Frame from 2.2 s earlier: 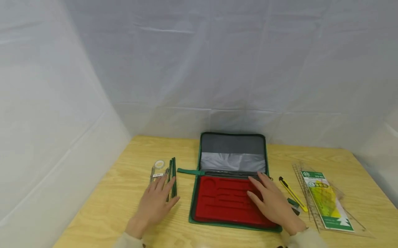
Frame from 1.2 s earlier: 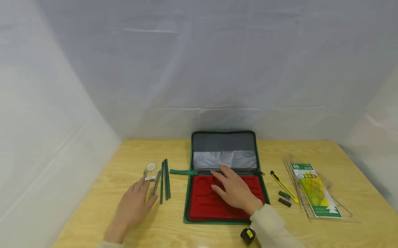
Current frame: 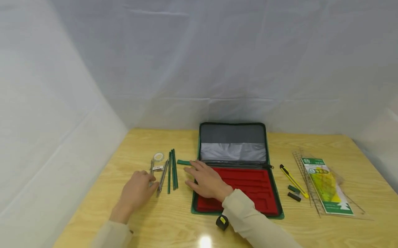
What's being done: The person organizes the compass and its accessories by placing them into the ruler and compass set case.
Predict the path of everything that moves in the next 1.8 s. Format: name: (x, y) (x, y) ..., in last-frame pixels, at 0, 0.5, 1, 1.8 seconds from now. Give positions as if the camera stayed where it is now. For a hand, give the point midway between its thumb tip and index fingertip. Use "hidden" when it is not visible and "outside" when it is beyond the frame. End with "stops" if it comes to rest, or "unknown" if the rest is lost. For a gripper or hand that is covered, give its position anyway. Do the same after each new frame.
slim silver divider compass: (163, 177) (163, 177) (164, 176) (172, 173)
left hand: (153, 181) (158, 182) (159, 180) (165, 174)
right hand: (181, 173) (183, 174) (187, 177) (194, 177)

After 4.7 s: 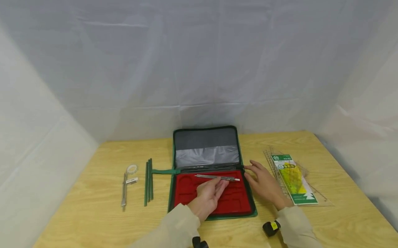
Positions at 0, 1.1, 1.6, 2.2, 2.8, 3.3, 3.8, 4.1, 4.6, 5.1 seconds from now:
left hand: (215, 175) (217, 176) (199, 179) (204, 184) (204, 184) (202, 183) (203, 182) (203, 183) (202, 187) (202, 191)
right hand: (238, 169) (234, 171) (223, 179) (219, 183) (218, 182) (218, 182) (218, 181) (218, 182) (219, 189) (218, 193)

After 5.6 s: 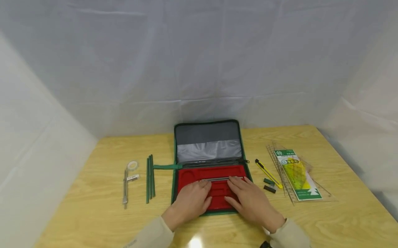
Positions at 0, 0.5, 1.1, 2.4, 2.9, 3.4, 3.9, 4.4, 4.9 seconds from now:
left hand: (205, 188) (204, 187) (204, 187) (200, 182) (173, 180) (143, 182) (122, 186) stops
right hand: (220, 188) (221, 186) (221, 187) (223, 178) (217, 178) unknown

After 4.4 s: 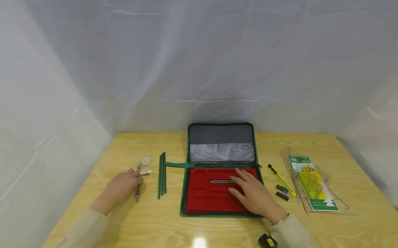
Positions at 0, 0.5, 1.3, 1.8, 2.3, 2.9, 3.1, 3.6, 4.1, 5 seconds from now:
silver drawing compass: (138, 182) (139, 185) (136, 186) (135, 187) (136, 186) (177, 180) (193, 178) (222, 181) (241, 185) (245, 187)
left hand: (136, 183) (136, 184) (133, 185) (131, 185) (133, 184) (170, 175) (185, 175) (212, 178) (227, 182) (231, 184)
right hand: (223, 182) (226, 182) (223, 182) (213, 185) (219, 182) (233, 178) (239, 178) (251, 179) (255, 180) (251, 184)

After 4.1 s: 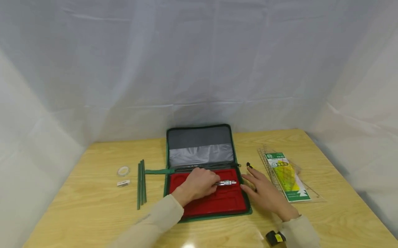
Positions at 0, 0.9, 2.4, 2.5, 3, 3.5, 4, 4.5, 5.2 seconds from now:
left hand: (209, 184) (213, 185) (194, 186) stops
right hand: (235, 178) (232, 183) (225, 190) (225, 190) (225, 190) (226, 192) (225, 191) stops

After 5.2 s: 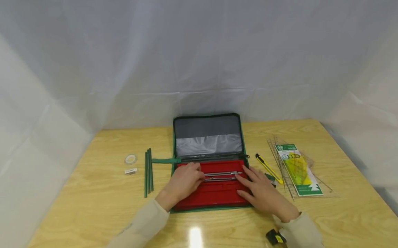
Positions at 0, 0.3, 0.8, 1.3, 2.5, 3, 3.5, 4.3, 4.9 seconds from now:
left hand: (198, 178) (203, 184) (203, 184) (204, 180) (203, 179) (200, 187) (201, 184) (192, 181) (192, 192)
right hand: (230, 182) (228, 184) (225, 186) (225, 186) (222, 189) (217, 192) (214, 187) (215, 179) (215, 184)

